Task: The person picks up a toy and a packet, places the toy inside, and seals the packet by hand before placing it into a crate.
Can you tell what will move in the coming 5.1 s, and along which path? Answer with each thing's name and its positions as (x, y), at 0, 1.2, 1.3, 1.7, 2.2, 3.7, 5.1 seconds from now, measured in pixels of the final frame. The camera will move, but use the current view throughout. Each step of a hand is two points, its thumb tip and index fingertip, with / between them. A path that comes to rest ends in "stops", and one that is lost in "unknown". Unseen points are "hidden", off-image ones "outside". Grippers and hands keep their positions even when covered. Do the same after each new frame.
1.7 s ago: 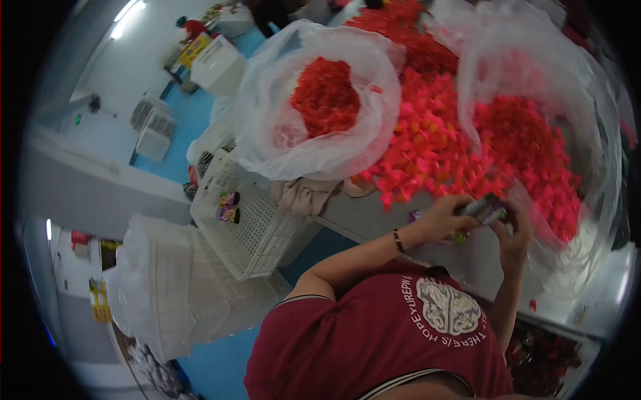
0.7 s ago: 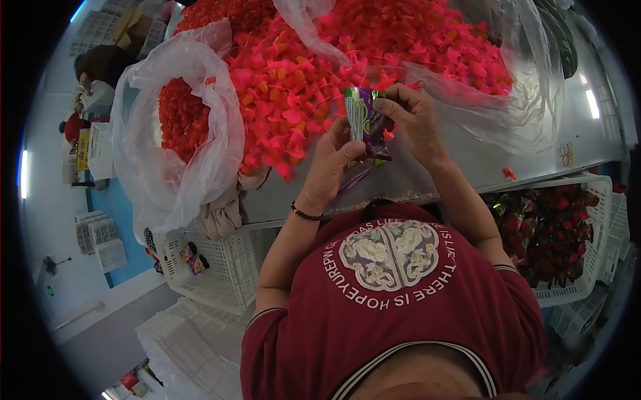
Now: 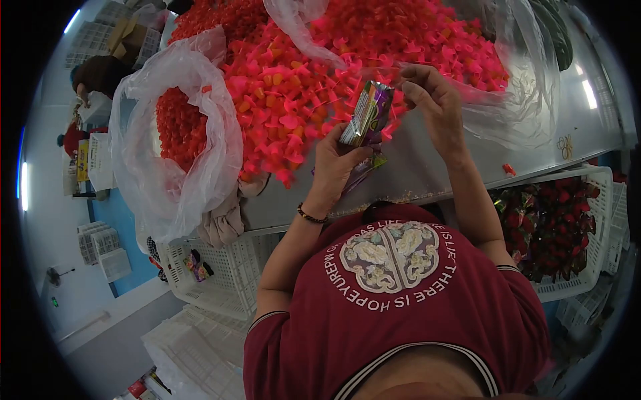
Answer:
purple and green foil packet: (368, 116) (555, 208) (544, 208) hidden hidden hidden hidden
left hand: (371, 151)/(364, 126) (364, 150)/(368, 137) (358, 151)/(361, 140) (340, 156)/(342, 143) (247, 392)/outside outside outside
right hand: (404, 86)/(399, 80) (557, 222)/(555, 220) (544, 219)/(543, 217) (514, 187)/(512, 181) (403, 103)/(399, 92) (407, 99)/(403, 95) unknown

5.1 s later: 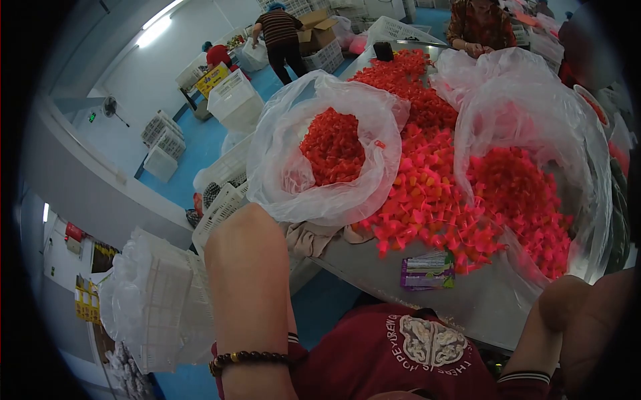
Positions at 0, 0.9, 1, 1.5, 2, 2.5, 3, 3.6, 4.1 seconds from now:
left hand: outside outside (343, 384)/outside (441, 275)/(446, 268) (440, 268)/(440, 265) (435, 266)/(435, 263) (436, 265)/(435, 263) (436, 262)/(435, 260) (437, 259)/(437, 256)

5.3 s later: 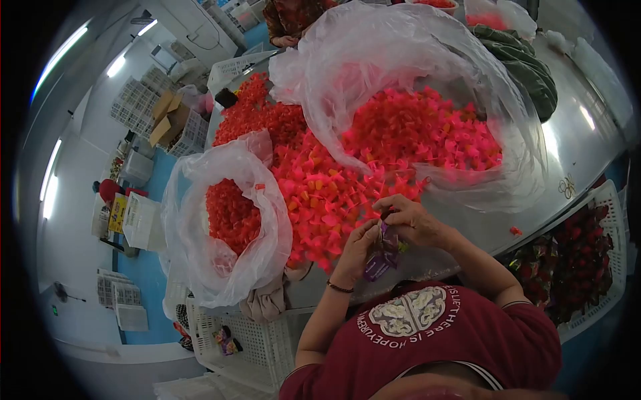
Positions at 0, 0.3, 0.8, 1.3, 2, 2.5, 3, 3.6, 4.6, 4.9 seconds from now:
purple and green foil packet: (388, 240) (389, 246) (371, 227) (367, 226) (378, 233) (390, 176) (398, 219) (545, 231) hidden hidden
left hand: (376, 227)/(384, 218) (377, 228)/(382, 224) (352, 216)/(357, 215) (356, 220)/(358, 219) (358, 224)/(360, 224) (356, 232)/(357, 225) (399, 235)/(399, 216) (390, 239)/(394, 229) (393, 250)/(390, 238) (391, 246)/(388, 237)
right hand: (390, 228)/(385, 224) (394, 229)/(387, 224) (385, 218)/(385, 207) (378, 217)/(377, 212) (382, 217)/(383, 215) (412, 178)/(413, 178) (413, 208)/(408, 203) (556, 239)/(555, 237) (432, 188)/(432, 181) (429, 191)/(430, 183)

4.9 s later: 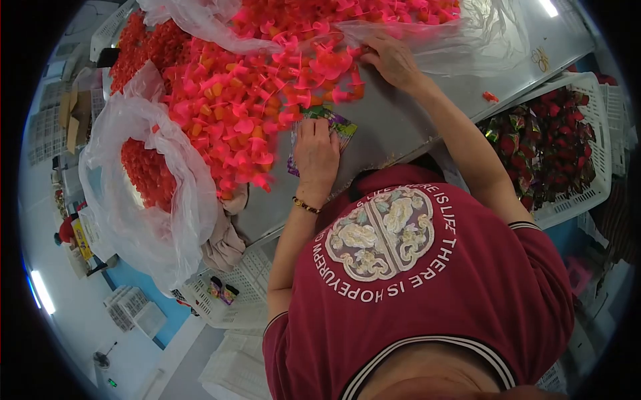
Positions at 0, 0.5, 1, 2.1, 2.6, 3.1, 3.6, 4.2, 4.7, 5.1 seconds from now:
purple and green foil packet: (329, 135) (329, 135) (327, 134) (323, 142) (319, 135) (316, 133) (305, 131) (315, 139) (336, 139) (393, 119)
pink and orange plastic toy: (350, 94) (350, 94) (350, 96) (325, 127) (327, 127) hidden hidden hidden hidden hidden
left hand: (334, 134)/(326, 123) (330, 131)/(323, 123) (317, 136)/(312, 131) (310, 142)/(306, 140) (312, 138)/(309, 134) (307, 126)/(304, 125) (284, 122)/(280, 119) (314, 122)/(312, 123) (333, 126)/(324, 123) (280, 126)/(279, 125)
right hand: (367, 53)/(366, 44) (366, 52)/(370, 46) (359, 81)/(358, 78) (344, 123)/(347, 118) (342, 130)/(341, 126) (325, 122)/(326, 116) (319, 127)/(319, 121) (332, 125)/(322, 119) (341, 114)/(334, 112) (381, 90)/(377, 81)

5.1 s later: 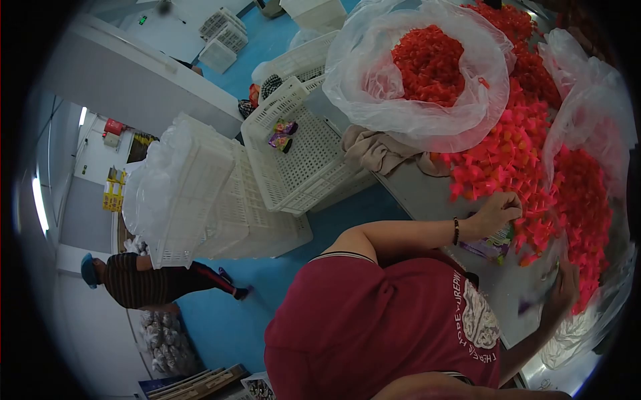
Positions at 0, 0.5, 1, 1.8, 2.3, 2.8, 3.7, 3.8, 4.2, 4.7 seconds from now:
purple and green foil packet: (539, 295) (522, 265) (523, 262) (519, 262) (518, 261) (536, 247) (530, 249) (531, 248) (534, 245) (535, 243)
left hand: (519, 215)/(518, 214) (519, 271)/(532, 258) (520, 272)/(527, 264) (520, 269)/(527, 265) (521, 267)/(534, 257) (528, 252)/(536, 240) (532, 242)/(529, 238) (532, 240)/(529, 235) (526, 247)/(525, 238) (526, 245)/(525, 236)
right hand: (554, 284)/(559, 280) (542, 268)/(544, 263) (535, 268)/(542, 258) (530, 272)/(536, 268) (532, 271)/(538, 264) (543, 262)/(552, 253) (543, 251)/(544, 244) (546, 251)/(549, 244) (532, 255)/(542, 244) (531, 253)/(536, 244)

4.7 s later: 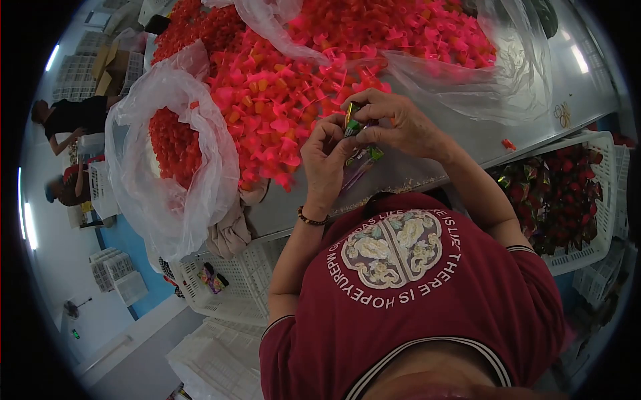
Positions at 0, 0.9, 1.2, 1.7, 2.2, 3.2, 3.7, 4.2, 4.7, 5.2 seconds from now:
purple and green foil packet: (355, 125) (344, 132) (334, 124) (344, 127) (378, 108) (543, 199) hidden hidden hidden hidden
pink and orange plastic toy: hidden hidden hidden hidden hidden (395, 114) (395, 114) (396, 114) (399, 135) (359, 138)
purple and green foil packet: (360, 165) (360, 165) (360, 165) (360, 165) (360, 165) (360, 165) (360, 165) (360, 165) (359, 149) (354, 155)
left hand: (353, 138)/(342, 135) (328, 128)/(325, 136) (321, 125)/(318, 134) (327, 125)/(325, 131) (352, 139)/(351, 138) (363, 162)/(364, 151) (364, 160)/(364, 145) (357, 151)/(354, 142) (355, 146)/(352, 141) (345, 148)/(341, 147)
right hand: (363, 137)/(355, 124) (358, 114)/(361, 118) (359, 126)/(360, 126) (359, 109)/(357, 95) (383, 85)/(382, 81) (544, 201)/(542, 198) (478, 150)/(478, 147) (403, 106)/(404, 95) (414, 140)/(412, 131) (376, 144)/(375, 134)

